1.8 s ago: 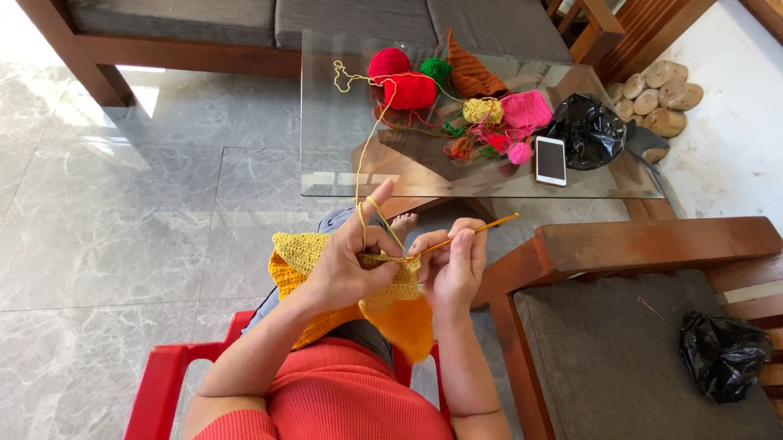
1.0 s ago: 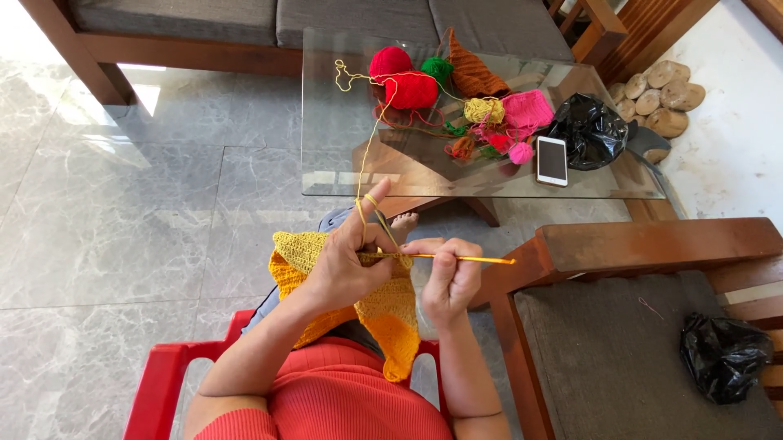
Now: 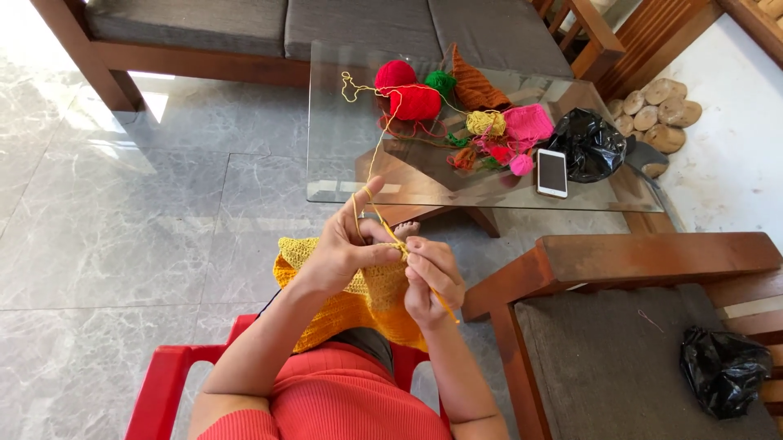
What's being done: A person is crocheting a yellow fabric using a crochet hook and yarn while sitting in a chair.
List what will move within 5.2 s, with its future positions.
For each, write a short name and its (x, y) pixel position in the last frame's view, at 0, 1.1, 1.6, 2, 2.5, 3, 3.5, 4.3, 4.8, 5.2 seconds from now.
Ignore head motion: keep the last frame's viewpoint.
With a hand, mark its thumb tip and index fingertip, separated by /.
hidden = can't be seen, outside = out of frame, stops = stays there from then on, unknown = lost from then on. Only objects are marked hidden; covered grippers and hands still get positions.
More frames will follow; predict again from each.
orange crochet hook: (421, 271) (461, 257) (416, 252) (450, 266) (466, 271) (445, 289) (456, 258) (447, 266) (448, 283) (460, 291)
left hand: (404, 259)/(381, 177) (406, 265)/(406, 197) (406, 248)/(370, 177) (410, 258)/(368, 173) (401, 278)/(403, 194) (398, 259)/(390, 188) (410, 268)/(407, 195) (405, 248)/(375, 174) (402, 253)/(392, 181) (383, 266)/(406, 213)
right hand: (409, 271)/(409, 258) (457, 250)/(450, 256) (408, 251)/(408, 245) (443, 263)/(433, 255) (464, 264)/(451, 271) (431, 277)/(425, 276) (451, 249)/(447, 257) (443, 264)/(435, 253) (446, 285)/(443, 273) (458, 282)/(445, 283)

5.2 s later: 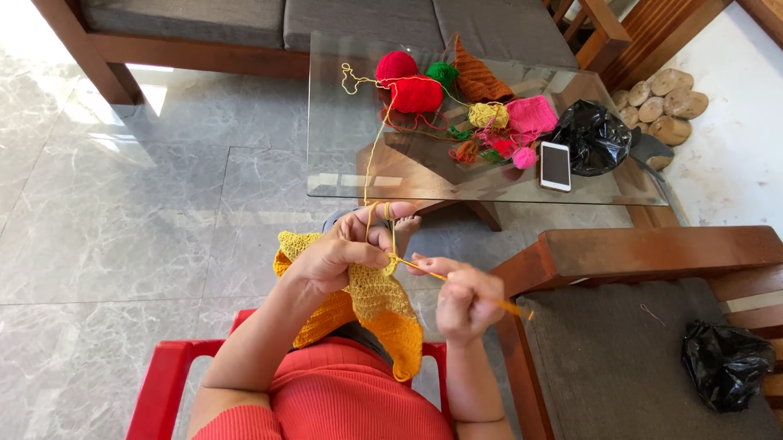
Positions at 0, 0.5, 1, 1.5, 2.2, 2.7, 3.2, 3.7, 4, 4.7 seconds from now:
orange crochet hook: (462, 287) (462, 283) (440, 250) (443, 238) (462, 245) (474, 240) (468, 242) (461, 255) (442, 268) (443, 277)
left hand: (385, 262)/(408, 207) (382, 264)/(411, 223) (422, 250)/(394, 181) (427, 255)/(375, 178) (417, 250)/(400, 187) (418, 261)/(412, 186) (408, 266)/(413, 199) (404, 256)/(412, 201) (401, 246)/(402, 200) (404, 252)/(394, 189)
right hand: (460, 278)/(447, 279) (457, 285)/(447, 281) (444, 245)/(435, 249) (451, 231)/(443, 233) (468, 245)/(457, 246) (478, 241)/(468, 241) (476, 241)/(464, 242) (454, 250)/(446, 254) (431, 262)/(430, 252) (429, 277)/(424, 262)

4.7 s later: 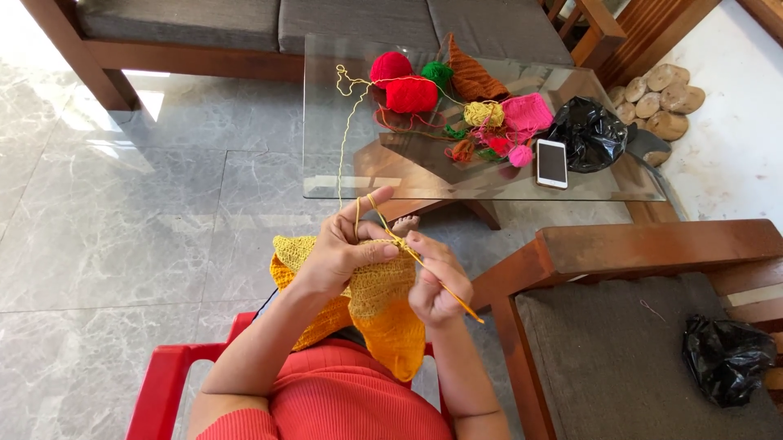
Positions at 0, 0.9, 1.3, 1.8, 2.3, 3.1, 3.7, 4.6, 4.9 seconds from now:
orange crochet hook: (437, 277) (442, 252) (425, 260) (447, 264) (465, 268) (430, 251) (449, 276) (452, 297) (455, 297)
left hand: (398, 253)/(387, 190) (408, 263)/(403, 198) (412, 249)/(392, 185) (405, 253)/(384, 179) (400, 264)/(409, 207) (407, 252)/(383, 186) (406, 255)/(391, 187) (371, 270)/(411, 229) (378, 270)/(414, 237)
right hand: (423, 277)/(418, 263) (442, 245)/(436, 249) (414, 249)/(416, 245) (445, 261)/(438, 254) (463, 256)/(452, 267) (427, 252)/(420, 240) (448, 277)/(441, 266) (446, 304)/(438, 287) (446, 306)/(438, 289)

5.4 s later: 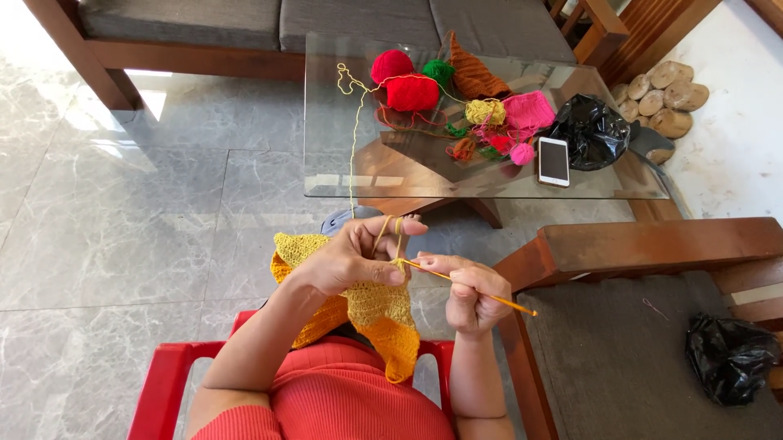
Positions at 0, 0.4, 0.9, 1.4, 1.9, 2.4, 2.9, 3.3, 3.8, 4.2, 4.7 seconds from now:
orange crochet hook: (467, 286) (461, 294) (461, 258) (425, 275) (420, 269) (449, 245) (467, 245) (459, 259) (424, 283) (422, 274) (443, 290)
left hand: (400, 283)/(418, 230) (381, 294)/(427, 247) (411, 274)/(412, 203) (419, 252)/(385, 182) (418, 253)/(366, 177) (409, 268)/(389, 185) (407, 270)/(401, 193) (399, 260)/(401, 190) (395, 241)/(387, 197) (397, 260)/(373, 180) (394, 258)/(382, 181)
right hand: (463, 293)/(454, 278) (456, 301)/(445, 286) (457, 251)/(452, 256) (418, 260)/(414, 257) (413, 261)/(412, 258) (469, 244)/(452, 241) (476, 242)/(462, 242) (454, 255)/(445, 254) (405, 279)/(411, 264) (411, 282)/(408, 263) (432, 283)/(428, 279)

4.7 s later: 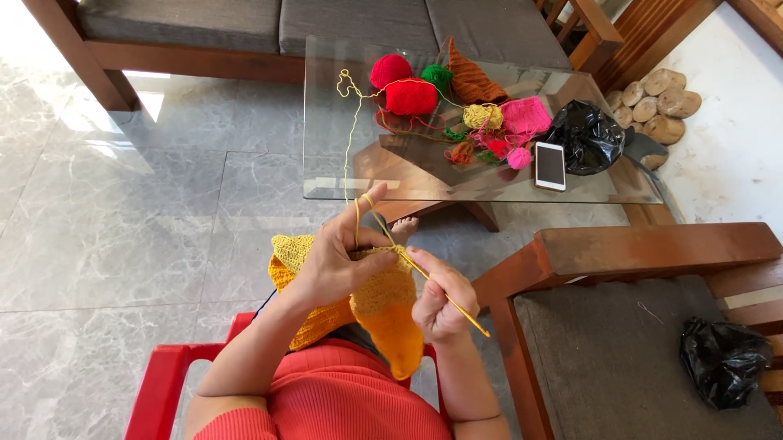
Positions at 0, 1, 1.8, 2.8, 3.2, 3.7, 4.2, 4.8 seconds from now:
orange crochet hook: (442, 291) (412, 262) (465, 280) (450, 246) (413, 252) (439, 273) (440, 292) (451, 295)
left hand: (393, 260)/(382, 184) (401, 254)/(365, 175) (399, 269)/(398, 191) (391, 272)/(406, 205) (406, 252)/(367, 178) (402, 256)/(372, 173) (390, 254)/(384, 179) (394, 275)/(408, 206)
right hand: (431, 284)/(427, 280) (399, 256)/(400, 250) (456, 271)/(436, 275) (453, 243)/(447, 244) (403, 250)/(406, 245) (434, 273)/(427, 262) (432, 295)/(428, 282) (448, 302)/(439, 289)

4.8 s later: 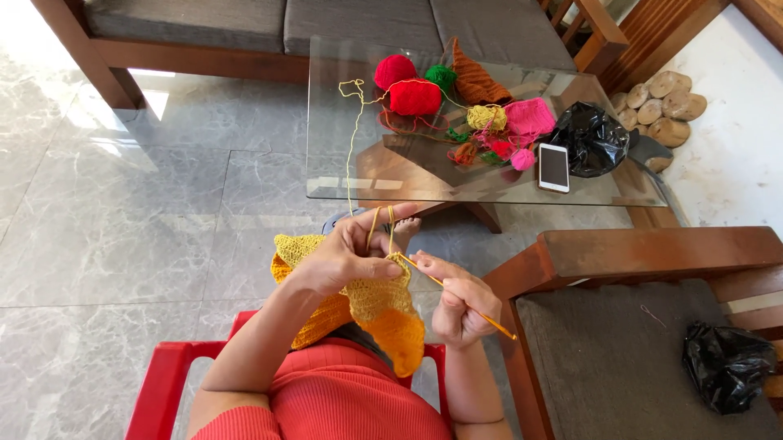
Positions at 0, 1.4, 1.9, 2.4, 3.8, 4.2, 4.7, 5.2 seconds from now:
orange crochet hook: (455, 295) (433, 275) (416, 247) (452, 250) (461, 241) (457, 261) (454, 262) (414, 264)
left hand: (398, 274)/(412, 205) (415, 246)/(373, 176) (413, 250)/(373, 175) (410, 272)/(391, 187) (402, 261)/(398, 187) (395, 259)/(398, 193) (393, 253)/(401, 195) (406, 256)/(387, 179)
right hand: (452, 302)/(443, 289) (425, 271)/(423, 262) (410, 257)/(414, 251) (461, 243)/(448, 246) (467, 238)/(456, 239) (456, 253)/(446, 257) (451, 255)/(436, 254) (402, 266)/(406, 254)

